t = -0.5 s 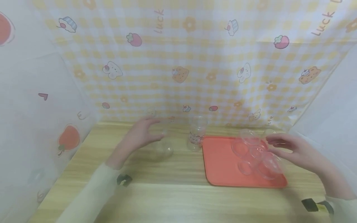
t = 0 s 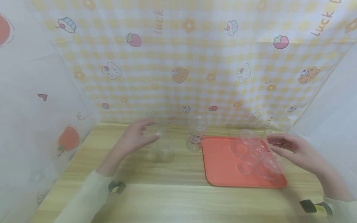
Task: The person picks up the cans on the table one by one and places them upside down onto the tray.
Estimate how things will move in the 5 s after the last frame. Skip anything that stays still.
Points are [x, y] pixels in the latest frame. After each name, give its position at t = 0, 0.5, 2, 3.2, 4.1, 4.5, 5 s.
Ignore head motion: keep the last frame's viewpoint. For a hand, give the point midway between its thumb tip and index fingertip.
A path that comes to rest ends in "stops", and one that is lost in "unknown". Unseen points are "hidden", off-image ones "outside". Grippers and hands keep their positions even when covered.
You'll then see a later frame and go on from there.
plain clear plastic can: [160, 141] [159, 142] [166, 145] [173, 145] [178, 144] [181, 144] [183, 144]
left hand: [155, 130] [150, 131] [153, 135] [159, 137] [164, 138] stops
right hand: [269, 147] [268, 145] [257, 140] [250, 139] [243, 139] [241, 140] [238, 140]

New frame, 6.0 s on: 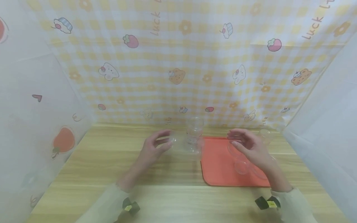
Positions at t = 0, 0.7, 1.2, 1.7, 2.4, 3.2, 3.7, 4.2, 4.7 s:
plain clear plastic can: [186, 143] [189, 144] [191, 144] [193, 144] [195, 143] [198, 142] [200, 142] [200, 142] [205, 142]
left hand: [168, 138] [171, 137] [173, 136] [175, 135] [178, 135] stops
right hand: [230, 139] [227, 138] [226, 138] [224, 138] [221, 138] [217, 140] [214, 141] [214, 142] [217, 141]

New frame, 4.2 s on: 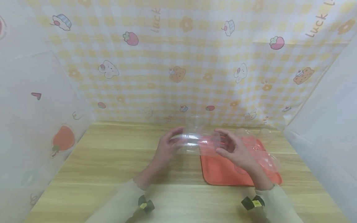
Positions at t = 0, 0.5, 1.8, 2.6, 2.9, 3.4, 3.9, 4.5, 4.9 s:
plain clear plastic can: [200, 141] [205, 141] [226, 138] [227, 137] [227, 137] [224, 135] [220, 137] [217, 138] [216, 139]
left hand: [183, 135] [181, 134] [161, 135] [154, 136] [151, 136] [149, 137] [157, 135] [173, 132] [180, 129]
right hand: [214, 141] [217, 140] [241, 135] [240, 133] [240, 132] [234, 130] [223, 130] [217, 131] [214, 133]

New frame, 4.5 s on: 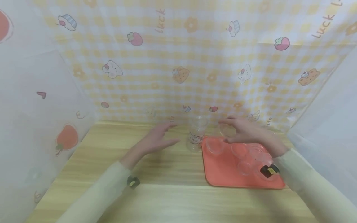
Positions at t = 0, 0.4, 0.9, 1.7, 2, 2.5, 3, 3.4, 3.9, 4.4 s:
clear can with floral label: [196, 134] [196, 134] [196, 134] [196, 134] [196, 134] [197, 134] [197, 134] [196, 134] [192, 135] [186, 134]
left hand: [176, 133] [183, 129] [186, 125] [196, 122] [202, 123] [206, 123] [205, 124] [205, 122] [198, 122] [191, 120]

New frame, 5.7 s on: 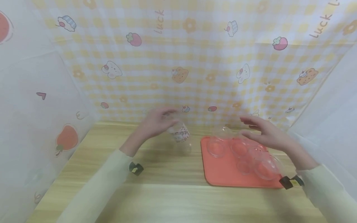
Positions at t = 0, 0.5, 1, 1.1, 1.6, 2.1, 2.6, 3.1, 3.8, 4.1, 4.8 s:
clear can with floral label: [179, 133] [178, 132] [177, 132] [177, 132] [179, 131] [181, 130] [183, 129] [186, 127] [190, 126] stops
left hand: [177, 116] [172, 117] [166, 118] [164, 118] [164, 118] [163, 119] [164, 117] [167, 117] [169, 116] stops
right hand: [240, 127] [244, 128] [245, 129] [245, 129] [241, 128] [239, 127] [237, 125] [233, 126] [228, 126] [227, 126] [224, 127]

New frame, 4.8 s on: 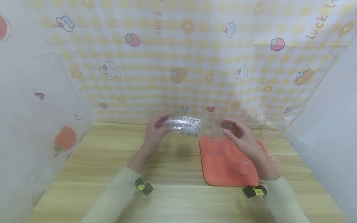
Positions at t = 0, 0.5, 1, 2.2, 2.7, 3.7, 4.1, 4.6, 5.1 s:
clear can with floral label: [191, 126] [192, 127] [194, 128] [202, 131] [208, 132] [217, 133] [219, 135] [222, 136] [225, 139]
left hand: [169, 118] [170, 119] [173, 120] [172, 123] [168, 124] [159, 128] [156, 128] [153, 129] [152, 130]
right hand: [222, 127] [218, 127] [213, 128] [216, 130] [222, 129] [230, 130] [233, 130] [235, 130] [238, 133]

